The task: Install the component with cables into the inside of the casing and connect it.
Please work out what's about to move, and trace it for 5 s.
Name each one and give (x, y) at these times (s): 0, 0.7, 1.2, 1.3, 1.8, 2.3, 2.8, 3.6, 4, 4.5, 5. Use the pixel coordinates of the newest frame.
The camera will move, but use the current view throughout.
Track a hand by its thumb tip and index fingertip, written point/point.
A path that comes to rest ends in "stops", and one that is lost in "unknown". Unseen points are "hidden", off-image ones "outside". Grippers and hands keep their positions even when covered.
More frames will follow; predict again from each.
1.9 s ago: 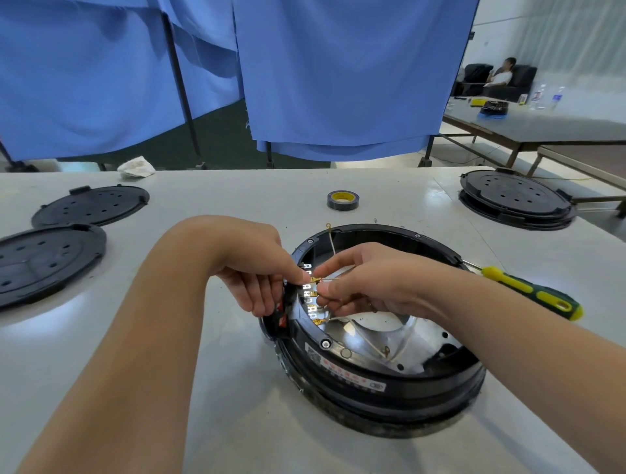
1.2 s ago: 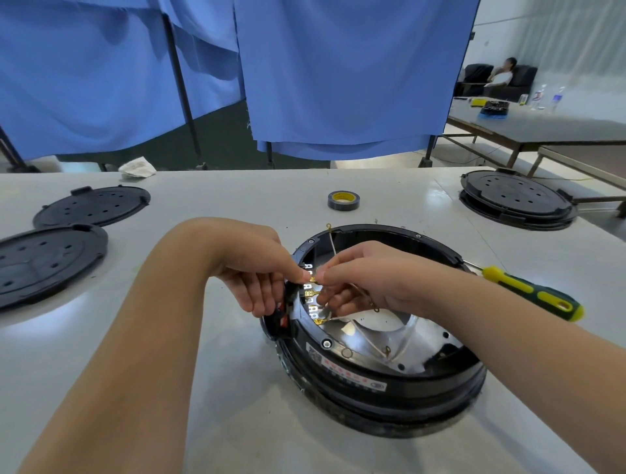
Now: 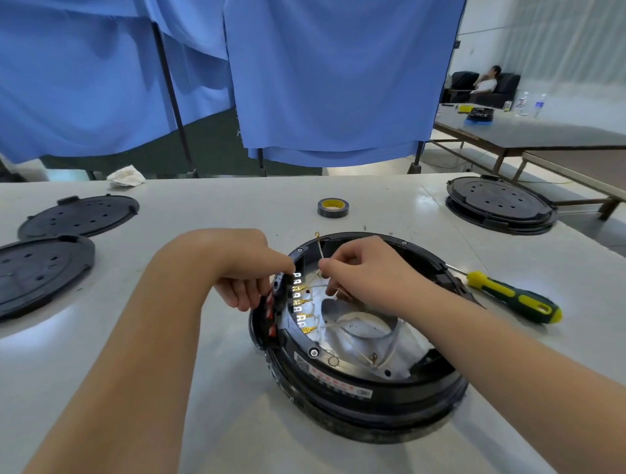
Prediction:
round black casing with metal plate: (364, 335) (348, 332) (337, 338) (337, 338) (338, 338) stops
white wire harness with several brass terminals: hidden (382, 235) (378, 240) (379, 240) (386, 229) (395, 217) (397, 210) (330, 233) (320, 243) (311, 240) (315, 237)
left hand: (291, 269)/(262, 294) (291, 251)/(304, 246) (282, 255)/(295, 246) (283, 255)/(294, 246) (284, 254)/(295, 246) (284, 255)/(295, 247) (282, 255)/(295, 246) (325, 224)/(326, 234) (307, 224)/(307, 236) (311, 225)/(307, 239) (309, 212)/(306, 240)
right hand: (318, 261)/(323, 280) (396, 251)/(396, 247) (396, 257)/(389, 255) (399, 252)/(391, 252) (410, 254)/(401, 255) (391, 226)/(392, 230) (384, 188)/(389, 201) (338, 220)/(333, 217) (368, 187)/(363, 178) (319, 241)/(323, 217) (326, 233)/(323, 230)

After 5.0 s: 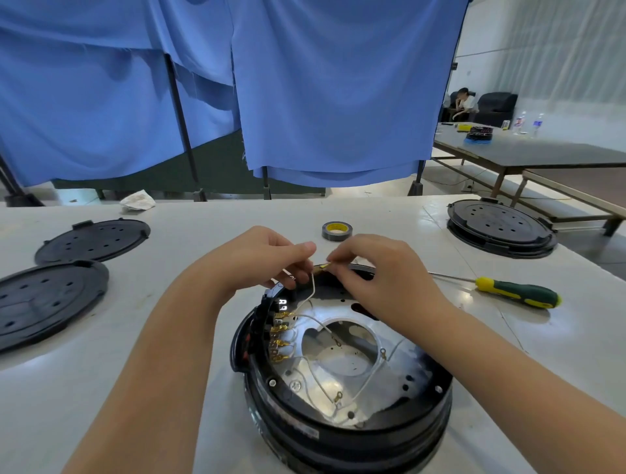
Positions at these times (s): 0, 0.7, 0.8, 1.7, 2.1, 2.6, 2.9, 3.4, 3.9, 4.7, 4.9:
white wire harness with several brass terminals: (321, 267) (333, 272) (334, 277) (326, 287) (314, 308) (316, 314) (315, 314) (315, 311) (312, 316) (300, 320) (299, 319)
left hand: (315, 244)/(312, 270) (317, 268)/(315, 278) (297, 264)/(291, 279) (286, 299)/(256, 308) (287, 298)/(258, 306) (283, 297)/(266, 306) (284, 296)/(266, 305) (284, 296)/(265, 305) (284, 296)/(265, 306) (286, 300)/(249, 316) (284, 296)/(249, 318)
right hand: (331, 265)/(328, 262) (328, 248)/(329, 260) (322, 263)/(328, 275) (323, 274)/(329, 286) (304, 301)/(306, 312) (295, 308)/(296, 324) (291, 310)/(298, 324) (286, 301)/(297, 321) (294, 328)/(297, 336) (289, 321)/(298, 331) (289, 321)/(295, 331)

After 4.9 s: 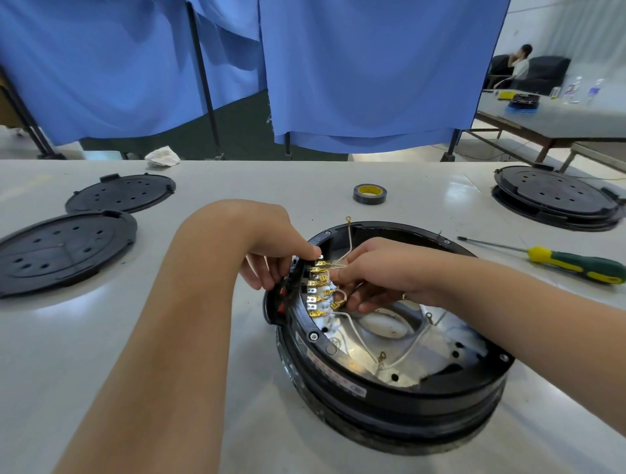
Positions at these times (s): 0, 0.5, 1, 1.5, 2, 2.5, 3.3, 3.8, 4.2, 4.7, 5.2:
left hand: (320, 252)/(282, 272) (322, 253)/(284, 273) (321, 253)/(285, 273) (325, 255)/(280, 281) (323, 270)/(278, 287) (323, 269)/(277, 286) (323, 269)/(278, 287) (323, 270)/(279, 287) (325, 274)/(274, 304) (322, 276)/(274, 306) (322, 279)/(271, 306)
right hand: (324, 278)/(331, 289) (325, 280)/(328, 290) (322, 281)/(326, 293) (324, 292)/(326, 297) (327, 294)/(331, 301) (328, 292)/(333, 299) (327, 296)/(329, 302) (327, 298)/(329, 302) (324, 305)/(341, 307) (325, 312)/(338, 309) (324, 315)/(337, 314)

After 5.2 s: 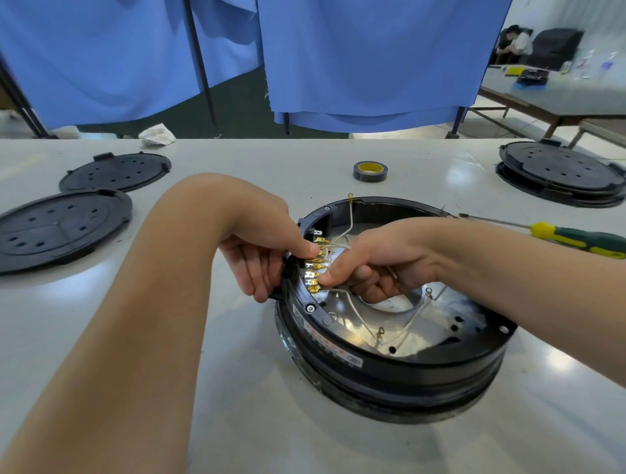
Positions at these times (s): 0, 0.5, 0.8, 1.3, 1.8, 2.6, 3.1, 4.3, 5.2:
round black casing with metal plate: (390, 307) (391, 307) (391, 307) (391, 307) (390, 307) (383, 304) (357, 300) (377, 303) (387, 295)
white wire harness with several brass terminals: (332, 255) (332, 253) (329, 253) (329, 252) (362, 246) (374, 235) stops
white wire with brass terminals: hidden hidden hidden hidden hidden (467, 226) (452, 239) (442, 188) (376, 179)
left hand: (320, 254)/(268, 280) (320, 254)/(269, 281) (317, 250)/(271, 281) (317, 250)/(270, 279) (319, 235)/(270, 264) (323, 218)/(310, 229) (300, 219)/(288, 229) (313, 218)/(297, 229) (370, 177)/(372, 183)
right hand: (322, 289)/(335, 288) (319, 288)/(329, 288) (319, 271)/(331, 280) (319, 268)/(331, 266) (325, 254)/(340, 270) (456, 163)/(456, 165) (450, 224)/(445, 228) (460, 194)/(461, 192) (398, 178)/(388, 167)

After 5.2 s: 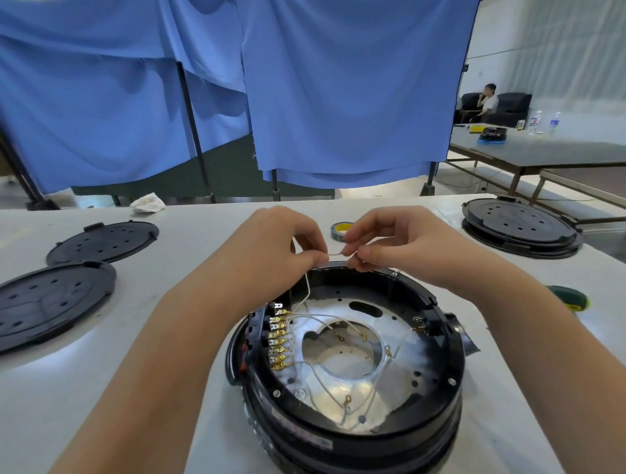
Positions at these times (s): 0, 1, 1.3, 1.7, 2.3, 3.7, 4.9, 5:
round black casing with metal plate: (350, 369) (350, 369) (350, 369) (348, 368) (345, 368) (349, 364) (368, 370) (368, 372)
white wire with brass terminals: (335, 255) (333, 247) (329, 246) (297, 299) (284, 305) (308, 305) stops
white wire with brass terminals: hidden hidden hidden hidden hidden hidden (388, 259) (374, 272)
left hand: (331, 253)/(330, 261) (349, 223)/(345, 225) (286, 249)/(268, 264) (278, 291)/(251, 310) (272, 292)/(248, 315) (279, 289)/(250, 310) (311, 283)/(281, 295) (326, 290)/(312, 290)
right hand: (356, 252)/(346, 245) (355, 207)/(346, 212) (328, 242)/(328, 251) (295, 293)/(297, 305) (285, 299)/(285, 311) (435, 281)/(432, 280) (394, 265)/(385, 265) (381, 274)/(373, 272)

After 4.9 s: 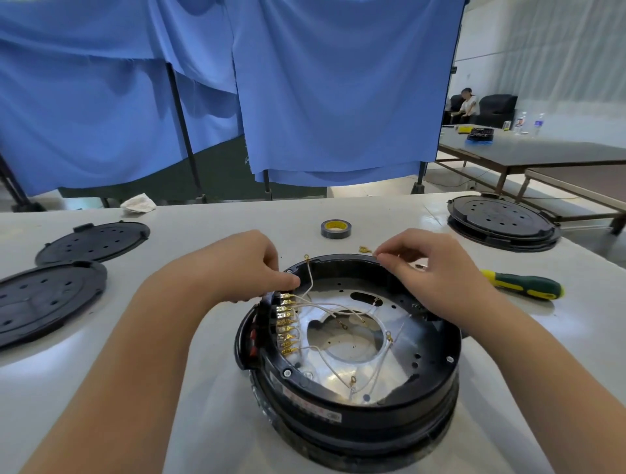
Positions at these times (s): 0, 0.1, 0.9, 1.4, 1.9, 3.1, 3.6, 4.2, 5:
white wire with brass terminals: (373, 251) (359, 263) (324, 299) (309, 317) (292, 341) (291, 338) (287, 341) (286, 340) (311, 337)
left hand: (299, 276)/(271, 287) (313, 281)/(301, 282) (325, 300)/(313, 302) (277, 287)/(253, 307) (280, 320)/(252, 339) (277, 322)/(250, 347) (278, 324)/(246, 347) (282, 322)/(248, 345) (272, 318)/(243, 341)
right hand: (378, 257)/(370, 257) (367, 265)/(359, 264) (321, 308)/(320, 298) (308, 319)/(304, 319) (292, 337)/(290, 339) (290, 332)/(289, 338) (284, 337)/(281, 341) (279, 337)/(283, 341) (312, 292)/(312, 292)

